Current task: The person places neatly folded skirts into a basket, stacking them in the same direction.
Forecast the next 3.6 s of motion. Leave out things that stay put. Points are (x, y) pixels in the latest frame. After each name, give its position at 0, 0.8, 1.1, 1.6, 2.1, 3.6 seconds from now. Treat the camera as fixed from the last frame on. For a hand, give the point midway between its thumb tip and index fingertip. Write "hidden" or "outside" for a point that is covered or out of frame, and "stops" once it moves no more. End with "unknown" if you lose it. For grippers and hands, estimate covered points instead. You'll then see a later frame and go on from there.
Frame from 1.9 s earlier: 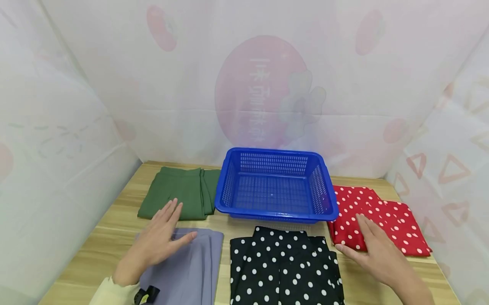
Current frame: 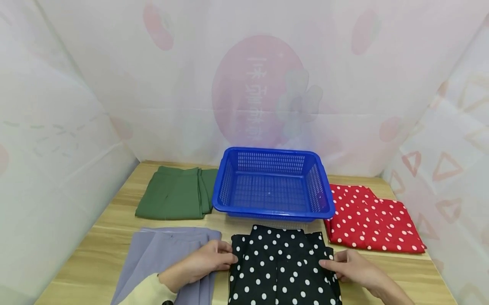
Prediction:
black polka-dot skirt: (283, 269) (281, 272) (277, 275) (274, 267) (272, 229) (271, 184)
left hand: (231, 257) (229, 261) (221, 264) (212, 250) (212, 208) (226, 171)
right hand: (318, 262) (315, 267) (314, 270) (319, 263) (312, 220) (299, 178)

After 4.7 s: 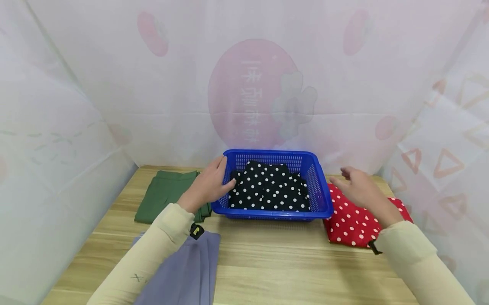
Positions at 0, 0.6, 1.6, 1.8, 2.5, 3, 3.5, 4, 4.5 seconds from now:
red polka-dot skirt: (368, 220) (372, 217) (373, 229) (374, 238) (373, 263) (348, 272) (321, 271) stops
right hand: (327, 173) (337, 205) (332, 225) (332, 233) (329, 259) (302, 271) (278, 274) (318, 248) (355, 251)

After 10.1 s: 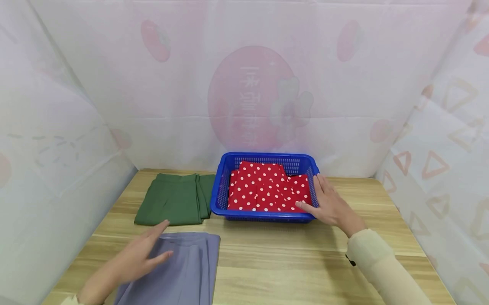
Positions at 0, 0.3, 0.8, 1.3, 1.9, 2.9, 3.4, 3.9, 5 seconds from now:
lavender skirt: (170, 274) (170, 274) (170, 274) (171, 275) (193, 273) (258, 270) stops
left hand: (166, 235) (164, 249) (169, 258) (169, 259) (191, 256) (254, 253) (226, 235) (207, 242) (221, 253)

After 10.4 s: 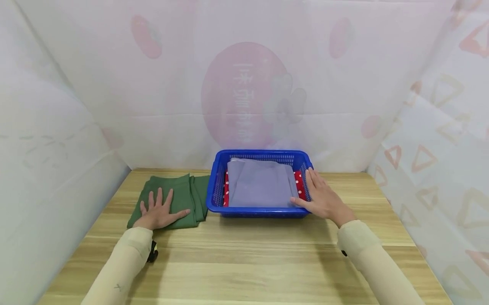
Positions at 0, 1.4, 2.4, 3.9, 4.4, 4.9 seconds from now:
green skirt: (170, 202) (184, 262) (247, 260) stops
left hand: (174, 199) (188, 257) (236, 246) (213, 247) (214, 247) (215, 243)

